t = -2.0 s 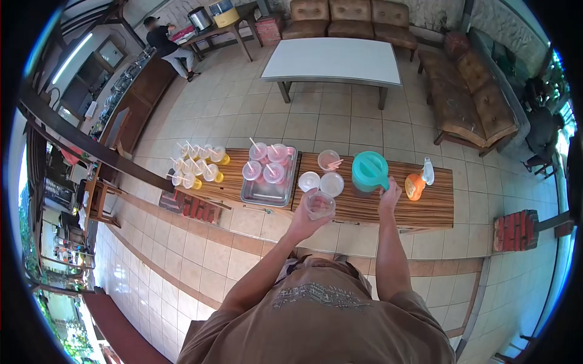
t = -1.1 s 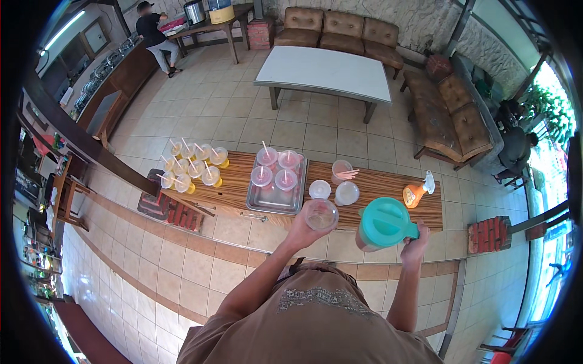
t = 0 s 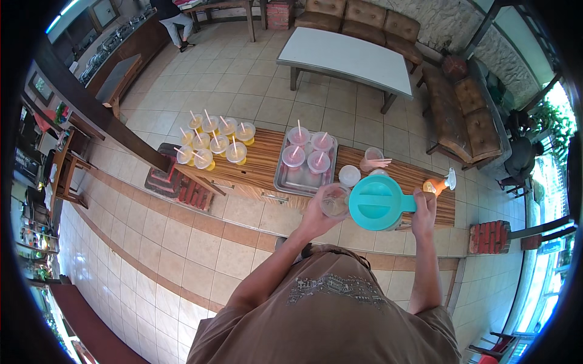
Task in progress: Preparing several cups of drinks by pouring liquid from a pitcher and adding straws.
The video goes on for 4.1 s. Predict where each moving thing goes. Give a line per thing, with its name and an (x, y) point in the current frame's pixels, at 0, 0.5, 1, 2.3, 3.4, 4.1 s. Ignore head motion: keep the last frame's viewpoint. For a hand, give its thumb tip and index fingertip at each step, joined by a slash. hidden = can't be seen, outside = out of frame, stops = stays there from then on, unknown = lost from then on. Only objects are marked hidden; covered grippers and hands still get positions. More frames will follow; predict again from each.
left hand: (349, 213)/(339, 187) (351, 215)/(342, 188) (353, 215)/(344, 188) (356, 218)/(348, 191) stops

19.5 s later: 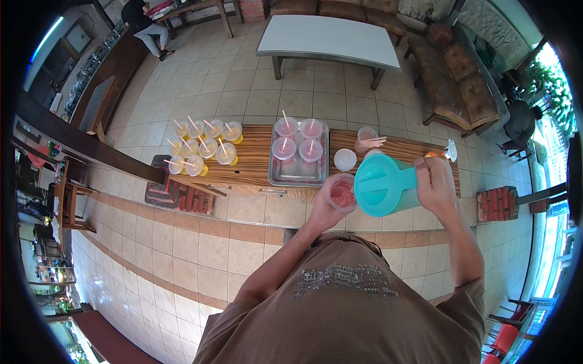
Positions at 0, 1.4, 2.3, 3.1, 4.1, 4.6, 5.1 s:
teal-lidded pitcher: (383, 185) (387, 185) (393, 189) (429, 185) (392, 147) (405, 147) (405, 147)
clear plastic cup without lid: (343, 192) (346, 193) (353, 195) (384, 191) (373, 197) (367, 193) (316, 192)
left hand: (359, 203)/(348, 177) (363, 205)/(353, 179) (370, 208)/(361, 181) (398, 203)/(389, 178) (390, 201)/(377, 182) (385, 197)/(371, 179) (334, 199)/(313, 178)
right hand: (419, 159)/(426, 177) (427, 156)/(431, 175) (431, 167)/(433, 182) (461, 191)/(451, 189) (417, 157)/(410, 159) (429, 161)/(426, 160) (333, 185)/(329, 179)

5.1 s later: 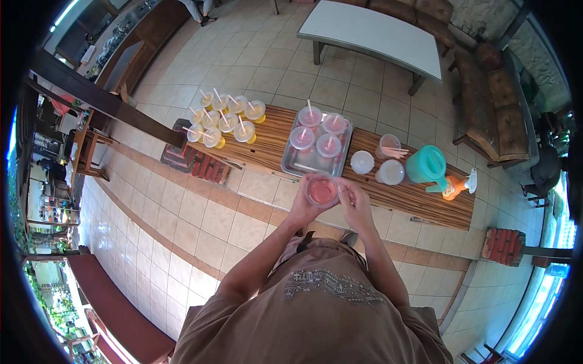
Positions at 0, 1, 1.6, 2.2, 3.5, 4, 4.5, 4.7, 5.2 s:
clear plastic cup without lid: (322, 190) (300, 163) (309, 164) stops
left hand: (338, 202)/(322, 175) (311, 175)/(303, 157) (316, 178)/(310, 155) (305, 175)/(296, 150) (309, 122)/(297, 115) (310, 118)/(301, 116) (310, 118)/(301, 117) (301, 125)/(293, 124) (304, 141)/(297, 133)
right hand: (340, 188)/(338, 180) (316, 167)/(317, 162) (323, 169)/(323, 165) (327, 163)/(331, 169) (344, 133)/(356, 127) (343, 129)/(349, 126) (346, 127)/(349, 126) (345, 137)/(351, 134) (333, 153)/(343, 150)

